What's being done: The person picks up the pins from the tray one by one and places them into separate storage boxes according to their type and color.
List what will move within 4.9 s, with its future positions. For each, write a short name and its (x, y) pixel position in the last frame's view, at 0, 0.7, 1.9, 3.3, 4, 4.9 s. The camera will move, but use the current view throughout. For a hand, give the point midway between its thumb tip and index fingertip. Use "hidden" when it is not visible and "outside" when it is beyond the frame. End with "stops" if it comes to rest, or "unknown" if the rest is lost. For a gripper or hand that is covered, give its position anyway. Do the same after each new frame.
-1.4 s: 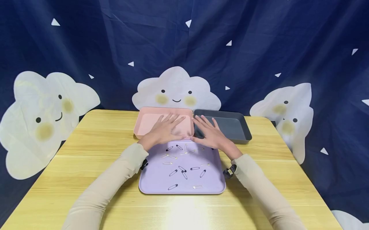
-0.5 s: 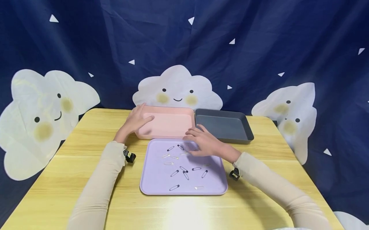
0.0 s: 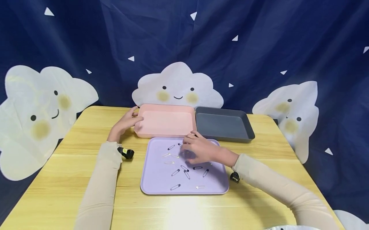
black safety pin: (180, 146) (180, 146) (178, 149) (181, 122) (180, 117) (178, 122)
right hand: (183, 157) (182, 147) (181, 151) (183, 122) (183, 116) (181, 121)

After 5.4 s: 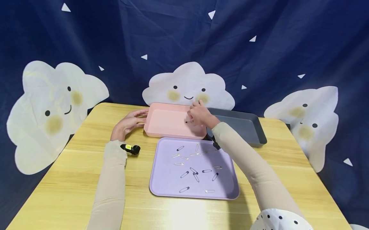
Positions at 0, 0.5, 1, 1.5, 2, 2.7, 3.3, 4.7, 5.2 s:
black safety pin: (224, 148) (224, 148) (224, 148) (224, 148) (224, 148) (224, 152) (223, 154) (220, 148) (213, 129)
right hand: (192, 121) (198, 122) (217, 136) (224, 146) (225, 149) (224, 154) (226, 156) (222, 149) (212, 128)

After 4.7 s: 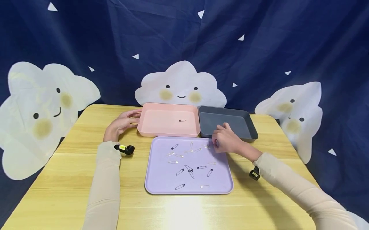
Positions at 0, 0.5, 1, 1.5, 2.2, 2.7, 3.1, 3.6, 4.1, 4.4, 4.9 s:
black safety pin: (213, 145) (207, 126) (176, 124) stops
right hand: (216, 146) (205, 126) (198, 122) (199, 127) (202, 157) (204, 169) stops

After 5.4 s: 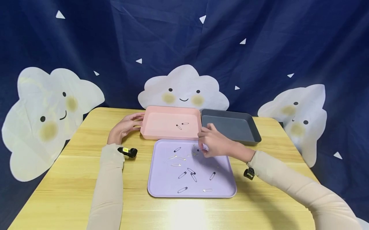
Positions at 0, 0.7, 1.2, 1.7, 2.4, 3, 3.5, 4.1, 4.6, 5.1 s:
black safety pin: (201, 150) (195, 127) (190, 124) (188, 125) stops
right hand: (203, 151) (197, 128) (192, 124) (190, 123) (188, 126) unknown

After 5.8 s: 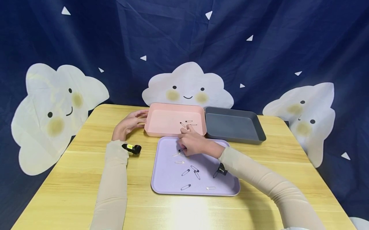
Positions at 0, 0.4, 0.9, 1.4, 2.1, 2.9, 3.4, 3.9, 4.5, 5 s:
black safety pin: (182, 150) (183, 149) (185, 135) (186, 119) (176, 119) (174, 123) (172, 127) stops
right hand: (185, 151) (185, 149) (187, 136) (188, 120) (177, 120) (175, 126) (173, 125) (176, 127) (188, 145) (195, 168)

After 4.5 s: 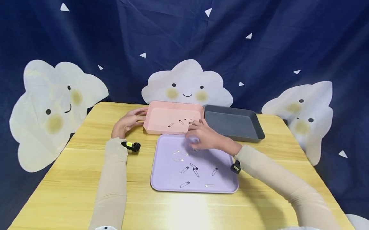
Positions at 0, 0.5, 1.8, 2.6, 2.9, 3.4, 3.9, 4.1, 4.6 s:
black safety pin: (194, 166) (194, 166) (194, 166) (194, 165) (194, 165) (196, 160) (198, 144) (196, 137) (188, 117)
right hand: (187, 143) (194, 166) (192, 166) (195, 167) (196, 166) (196, 161) (196, 145) (195, 137) (187, 116)

